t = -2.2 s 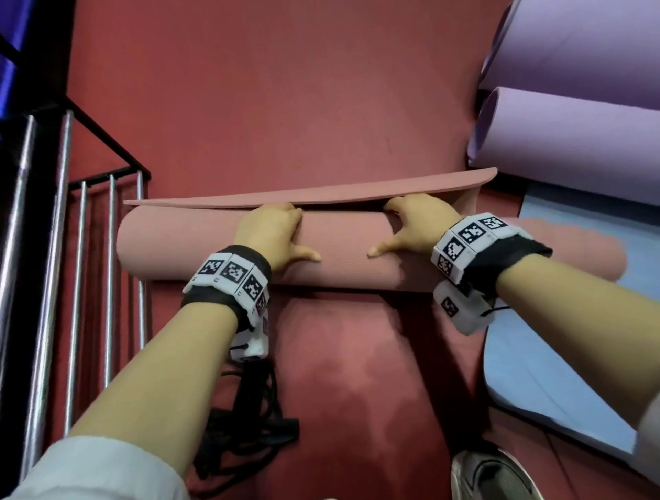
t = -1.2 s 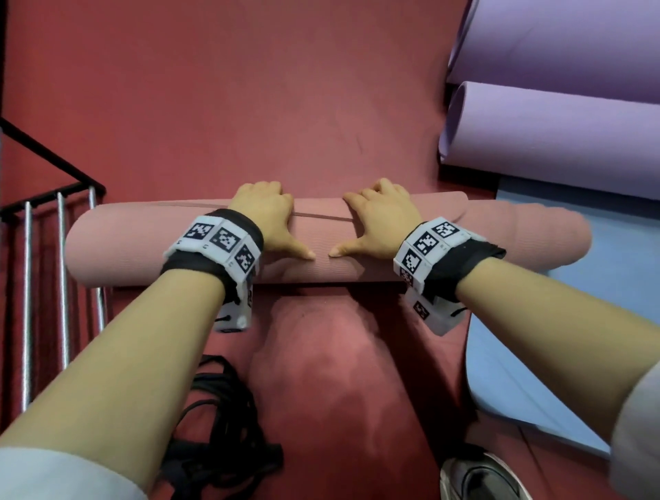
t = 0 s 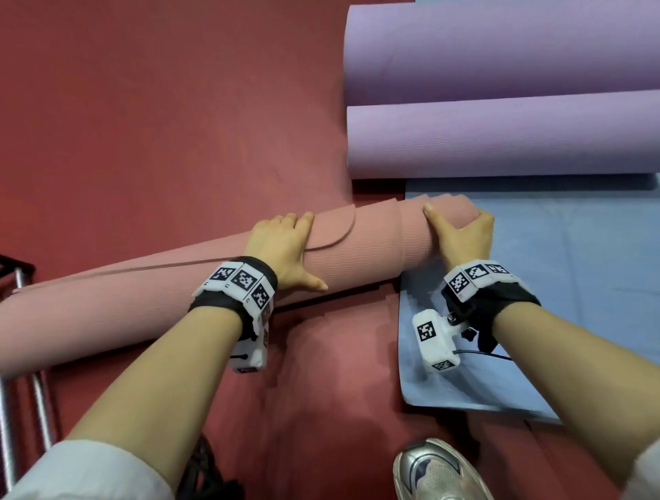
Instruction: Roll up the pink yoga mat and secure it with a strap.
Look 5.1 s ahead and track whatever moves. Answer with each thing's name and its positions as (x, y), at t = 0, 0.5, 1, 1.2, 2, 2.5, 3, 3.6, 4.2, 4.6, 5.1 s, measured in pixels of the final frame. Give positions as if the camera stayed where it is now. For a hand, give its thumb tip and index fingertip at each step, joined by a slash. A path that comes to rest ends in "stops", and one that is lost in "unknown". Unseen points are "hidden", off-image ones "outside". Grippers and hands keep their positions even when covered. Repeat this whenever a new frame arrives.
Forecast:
pink yoga mat: (222, 278) (218, 121) outside (173, 21) outside outside outside outside hidden hidden hidden
left hand: (328, 286)/(309, 209) (257, 195)/(175, 71) (216, 131)/outside (235, 146)/outside (266, 84)/outside outside (237, 7)/outside unknown
right hand: (425, 204)/(467, 213) outside unknown

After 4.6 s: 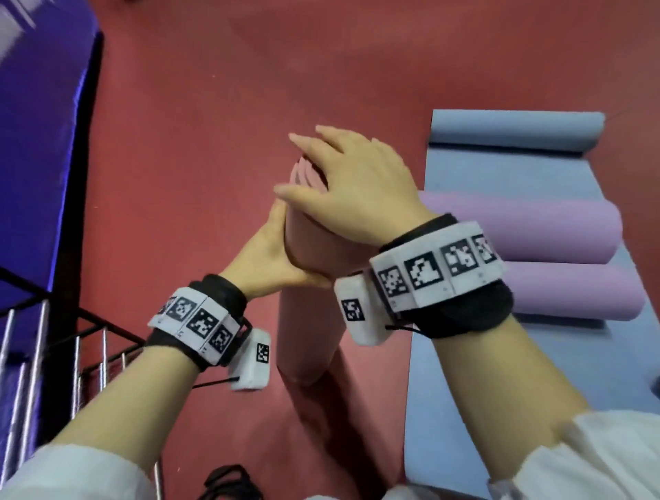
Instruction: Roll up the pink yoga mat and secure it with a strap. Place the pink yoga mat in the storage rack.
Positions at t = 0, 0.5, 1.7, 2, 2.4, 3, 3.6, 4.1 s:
pink yoga mat: (315, 263) (342, 272) (309, 267) (299, 285) (285, 291) (190, 385) (294, 435) (318, 456)
left hand: (330, 281)/(300, 175) (359, 280)/(336, 191) (315, 303)/(258, 205) (270, 262)/(264, 199) (219, 236)/(258, 227) outside/(42, 340) (193, 438)/(218, 417) (207, 475)/(239, 448)
right hand: (278, 157)/(293, 107) (358, 159)/(354, 128) (314, 195)/(359, 153) (299, 190)/(317, 159) (290, 183)/(307, 170) (112, 407)/(114, 260) (228, 463)/(214, 378) outside/(202, 459)

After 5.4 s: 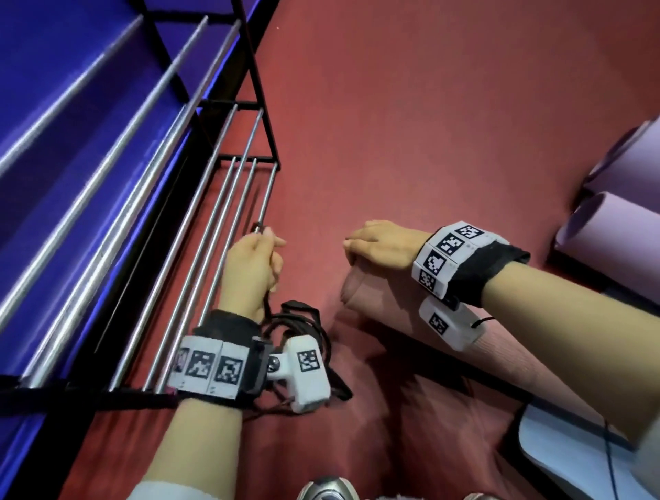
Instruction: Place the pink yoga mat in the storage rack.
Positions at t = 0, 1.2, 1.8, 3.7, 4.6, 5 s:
pink yoga mat: (480, 345) (538, 335) (532, 332) (564, 331) (522, 332) (506, 345)
black elastic strap: (263, 258) (378, 228) (420, 235) (442, 275) (436, 271) (399, 286)
left hand: (268, 233)/(284, 247) (428, 254)/(422, 259) (402, 243)/(386, 212) (414, 250)/(425, 245) (372, 250)/(388, 252) (395, 241)/(369, 268)
right hand: (342, 240)/(348, 258) (388, 222)/(387, 209) (420, 197)/(410, 187) (403, 251)/(419, 200) (423, 238)/(419, 232) (373, 295)/(400, 256)

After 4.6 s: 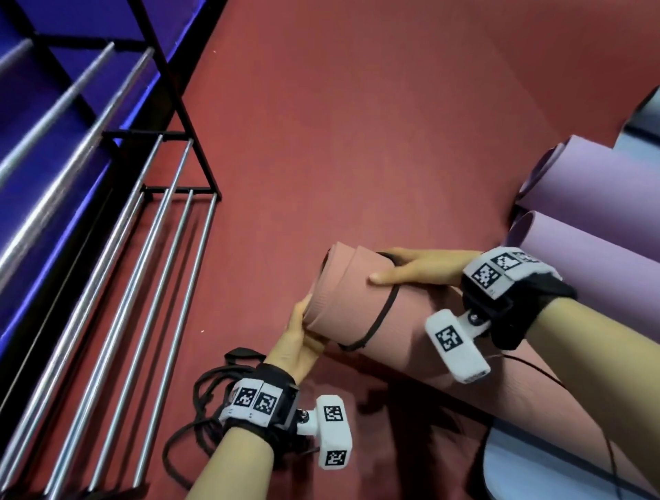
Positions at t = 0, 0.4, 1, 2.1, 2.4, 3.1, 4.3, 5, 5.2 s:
pink yoga mat: (474, 371) (461, 384) (450, 411) (466, 427) (471, 431) (489, 412) (309, 349) (251, 354) (240, 359)
black elastic strap: (386, 307) (351, 324) (343, 330) (348, 359) (362, 343) (357, 327) (311, 204) (220, 195) (205, 202)
left hand: (316, 292)/(334, 292) (341, 279)/(317, 309) (332, 312)/(304, 267) (337, 310)/(320, 288) (333, 307)/(321, 282) (431, 385)/(382, 376) (310, 359)/(272, 328) (245, 359)/(221, 335) (237, 362)/(215, 350)
right hand: (367, 278)/(364, 267) (321, 342)/(349, 292) (339, 283)/(351, 294) (333, 346)/(345, 290) (353, 356)/(374, 293) (480, 410)/(459, 351) (310, 356)/(327, 347) (250, 353)/(272, 335) (243, 360)/(266, 337)

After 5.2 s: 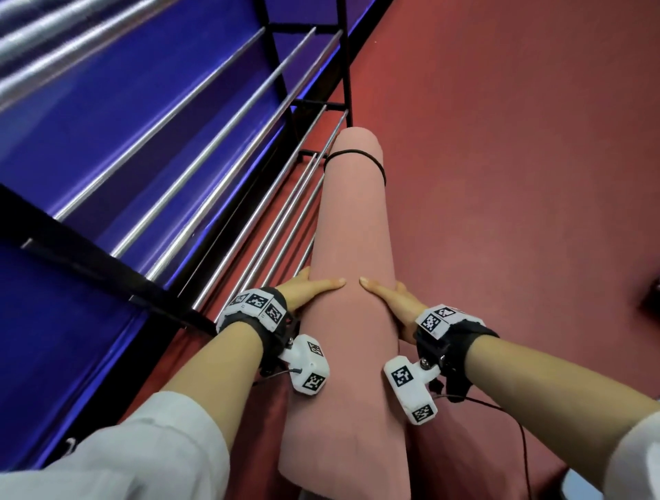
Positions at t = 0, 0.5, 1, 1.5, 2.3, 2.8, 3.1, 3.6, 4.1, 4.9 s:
pink yoga mat: (351, 283) (334, 280) (317, 257) (308, 239) (310, 235) (306, 233) (310, 231) (306, 226) (300, 210) (289, 207)
black elastic strap: (356, 152) (325, 151) (318, 136) (317, 126) (319, 123) (314, 124) (313, 124) (310, 118) (307, 115) (312, 115)
left hand: (350, 281)/(333, 273) (333, 270)/(316, 268) (321, 267)/(287, 252) (320, 275)/(279, 234) (314, 263)/(299, 244) (318, 283)/(295, 239) (319, 282)/(295, 238) (314, 275)/(292, 234) (283, 268)/(293, 251) (258, 263)/(251, 245)
right hand: (356, 278)/(371, 280) (334, 269)/(349, 272) (318, 240)/(338, 249) (314, 237)/(333, 241) (314, 240)/(329, 243) (311, 222)/(335, 242) (302, 258)/(319, 269) (306, 249)/(325, 256) (296, 230)/(324, 246) (263, 261)/(289, 274)

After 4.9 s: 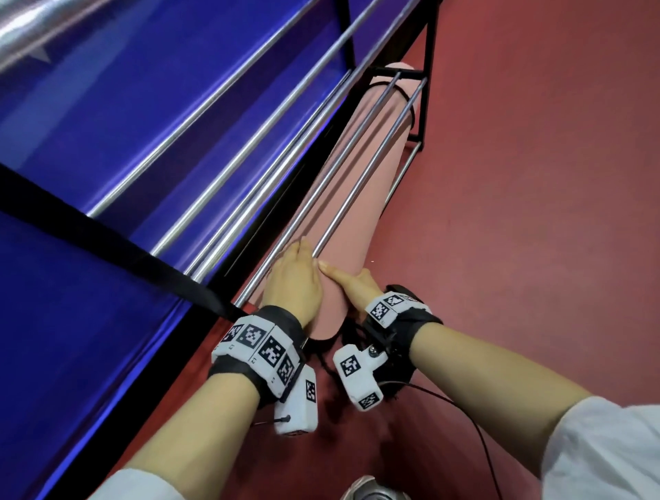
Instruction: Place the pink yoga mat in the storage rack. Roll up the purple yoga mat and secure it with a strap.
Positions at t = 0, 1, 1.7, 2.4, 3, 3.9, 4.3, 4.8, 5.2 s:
left hand: (310, 258)/(303, 236) (363, 242)/(364, 207) outside outside outside outside outside outside outside
right hand: (316, 257)/(339, 268) (358, 253)/(378, 252) outside outside outside outside outside outside outside

